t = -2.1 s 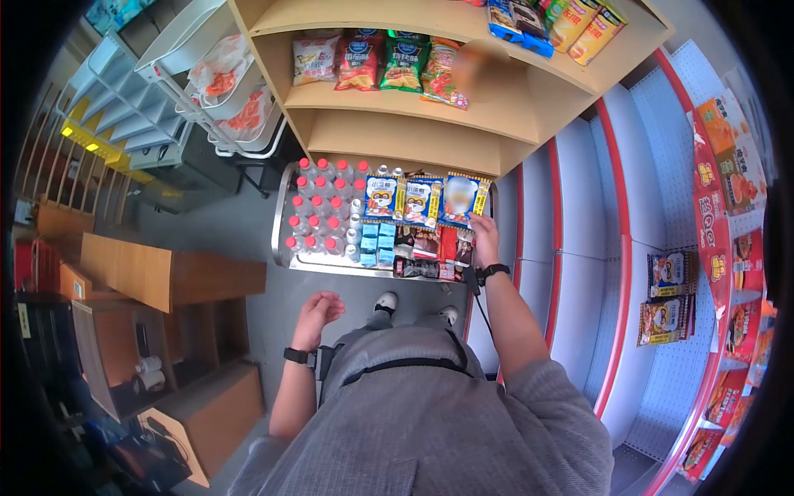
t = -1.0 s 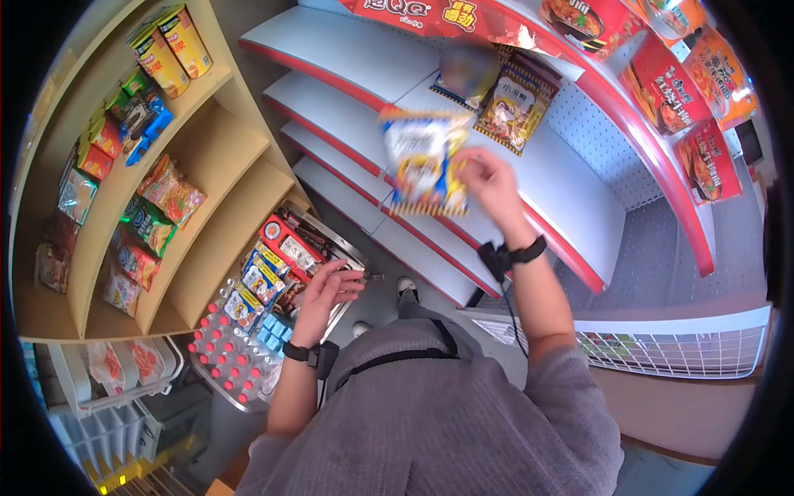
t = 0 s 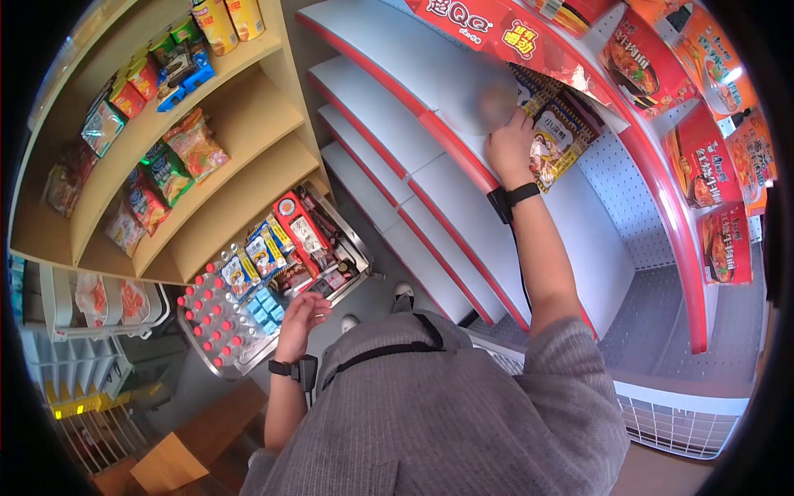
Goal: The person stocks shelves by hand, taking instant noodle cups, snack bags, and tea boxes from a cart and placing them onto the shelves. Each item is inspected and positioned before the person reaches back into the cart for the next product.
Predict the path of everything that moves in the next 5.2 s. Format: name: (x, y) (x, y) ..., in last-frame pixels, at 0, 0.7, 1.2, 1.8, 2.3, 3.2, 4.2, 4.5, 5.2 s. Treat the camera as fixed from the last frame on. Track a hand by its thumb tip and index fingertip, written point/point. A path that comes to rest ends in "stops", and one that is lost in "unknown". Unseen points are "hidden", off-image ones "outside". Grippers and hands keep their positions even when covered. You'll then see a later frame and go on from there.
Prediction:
blue raccoon noodle snack bag: (239, 273) (239, 273) (240, 273) (242, 286) (328, 272) (544, 152) stops
left hand: (309, 299)/(320, 297) (258, 308)/(262, 309) (244, 285)/(252, 285) (248, 302)/(252, 303) (316, 299)/(324, 294) (345, 281)/(357, 282) (284, 283)/(288, 281) (270, 265)/(273, 263) (265, 270)/(270, 268)
right hand: (495, 135)/(491, 113) (389, 273)/(385, 263) (428, 300)/(427, 293) (403, 288)/(401, 281) (339, 299)/(326, 278) (541, 178)/(546, 157) (436, 277)/(434, 268) (443, 288)/(441, 282) (432, 288)/(431, 282)

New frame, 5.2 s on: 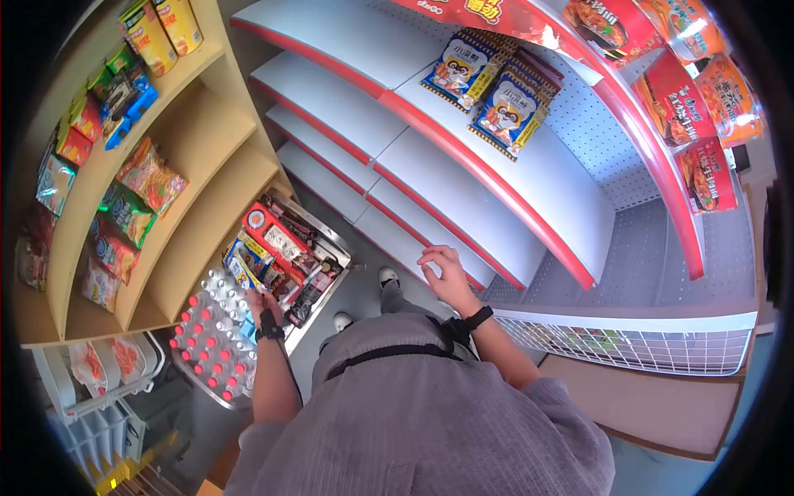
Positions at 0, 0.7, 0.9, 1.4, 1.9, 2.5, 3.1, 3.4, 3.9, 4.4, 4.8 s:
blue raccoon noodle snack bag: (244, 273) (368, 201) (425, 123) (456, 73) (454, 71) (452, 78) stops
blue raccoon noodle snack bag: (254, 252) (254, 252) (254, 252) (254, 252) (254, 252) (254, 252) (254, 252) (241, 259) (246, 257) (257, 265) (272, 268)
left hand: (249, 289)/(254, 286) (373, 262)/(373, 252) (360, 268)/(368, 260) (314, 310)/(321, 306) (312, 303)/(319, 301) (299, 314)/(307, 314) (270, 280)/(268, 274) (252, 268)/(258, 266) (254, 275)/(263, 269) (266, 280)/(271, 276) (280, 287)/(283, 285)
right hand: (426, 268)/(424, 262) (381, 239)/(378, 216) (433, 156)/(436, 135) (460, 97)/(465, 78) (447, 99)/(432, 82) (410, 158)/(395, 139) (437, 283)/(433, 273) (457, 298)/(455, 289) (450, 300)/(448, 291) (444, 300)/(443, 291) (435, 294)/(433, 286)

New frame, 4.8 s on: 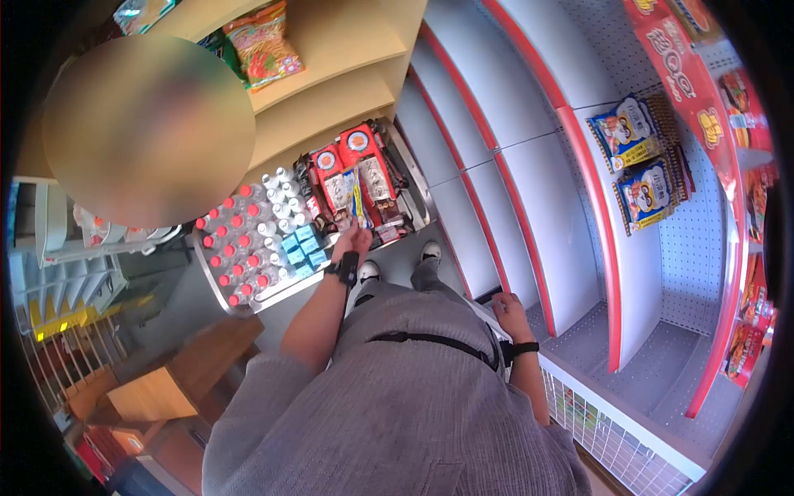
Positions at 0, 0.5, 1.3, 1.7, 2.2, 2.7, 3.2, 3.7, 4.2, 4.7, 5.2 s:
blue raccoon noodle snack bag: (355, 200) (446, 203) (630, 132) (633, 132) (635, 130) (641, 140) (639, 142) (634, 128) (632, 130) (634, 138) (637, 139)
left hand: (352, 222)/(355, 222) (411, 236)/(412, 219) (395, 266)/(404, 262) (393, 263)/(401, 260) (384, 264)/(392, 262) (383, 263)/(391, 262) (379, 267)/(387, 266) (374, 276)/(381, 276) (362, 291)/(368, 292) (367, 282)/(374, 283) (365, 276)/(370, 280)
right hand: (494, 305)/(496, 297) (481, 263)/(479, 242) (627, 166)/(635, 153) (615, 147)/(611, 130) (618, 152)/(613, 128) (622, 175)/(625, 155) (622, 200)/(637, 184) (599, 111)/(604, 100) (604, 116)/(614, 114) (619, 152)/(616, 137) (619, 164)/(614, 146)

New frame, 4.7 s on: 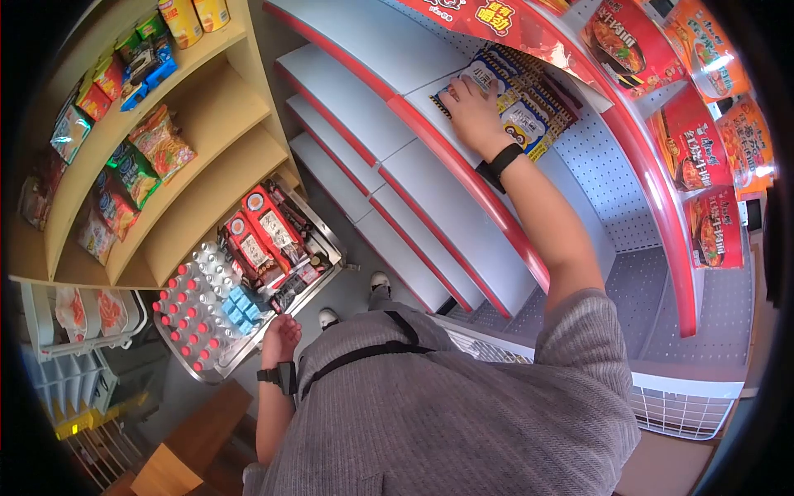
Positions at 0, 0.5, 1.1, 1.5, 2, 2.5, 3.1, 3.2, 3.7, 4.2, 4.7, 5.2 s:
long red tea package: (273, 226) (273, 226) (273, 226) (273, 226) (273, 226) (271, 227) (257, 221) (248, 230) (237, 353) (232, 362) (203, 368) (215, 370)
left hand: (281, 317)/(288, 317) (277, 312)/(284, 315) (248, 344)/(253, 345) (239, 363)/(243, 364) (240, 382)/(243, 381) (249, 384)/(252, 382) (231, 363)/(234, 363) (225, 357)/(230, 356) (215, 333)/(234, 323) (219, 354)/(226, 329) (180, 351)/(183, 335) (181, 343)/(193, 332)
right hand: (458, 110)/(449, 97) (456, 120)/(443, 106) (342, 289)/(336, 275) (333, 303)/(333, 294) (303, 255)/(308, 250) (286, 253)/(297, 246) (266, 236)/(259, 230) (263, 251)/(255, 244) (261, 391)/(247, 373) (256, 393)/(263, 361) (222, 398)/(223, 357) (227, 388)/(238, 363)

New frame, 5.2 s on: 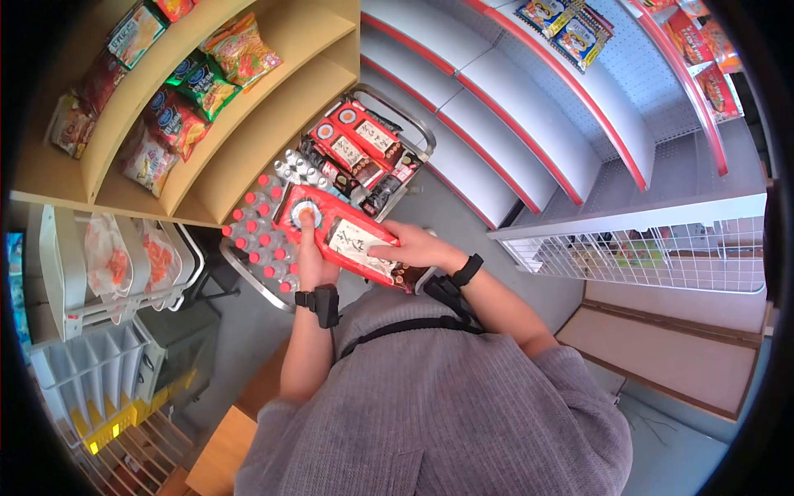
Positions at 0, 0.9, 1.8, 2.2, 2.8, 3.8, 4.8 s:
long red tea package: (351, 241) (344, 215) (499, 176) (499, 133) (509, 73) (495, 67) (493, 65)
left hand: (306, 214)/(316, 205) (287, 188)/(308, 170) (368, 203)/(380, 201) (349, 206)/(361, 205) (364, 186)/(375, 186) (369, 200)/(379, 198) (366, 209)/(375, 209)
right hand: (372, 257)/(375, 233) (374, 254)/(372, 222) (487, 209)/(468, 196) (492, 156)/(480, 155) (507, 80)/(501, 83) (485, 80)/(494, 72) (509, 112)/(505, 97)

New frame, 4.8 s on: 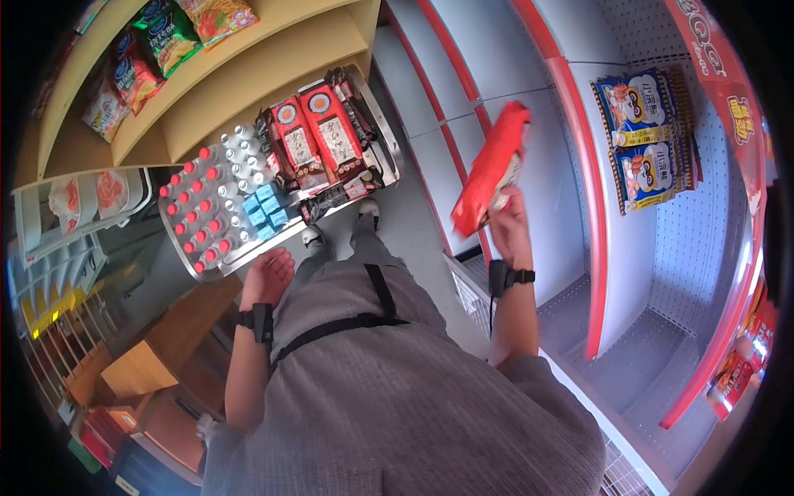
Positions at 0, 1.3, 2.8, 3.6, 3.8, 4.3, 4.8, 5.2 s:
long red tea package: (493, 170) (479, 139) (469, 133) stops
long red tea package: (333, 133) (333, 133) (333, 133) (332, 133) (325, 133) (287, 161) (298, 262) (299, 295)
left hand: (270, 253)/(282, 251) (296, 303)/(304, 305) (244, 270)/(254, 268) (225, 284)/(235, 280) (226, 281)/(236, 277) (215, 239)/(236, 228) (235, 242)/(252, 228) (245, 286)/(259, 266)
right hand: (492, 212)/(502, 190) (469, 143)/(479, 133) (372, 226)/(374, 228) (347, 163)/(357, 161) (347, 160)/(351, 158) (340, 206)/(339, 195) (365, 273)/(375, 246) (377, 283)/(376, 273)

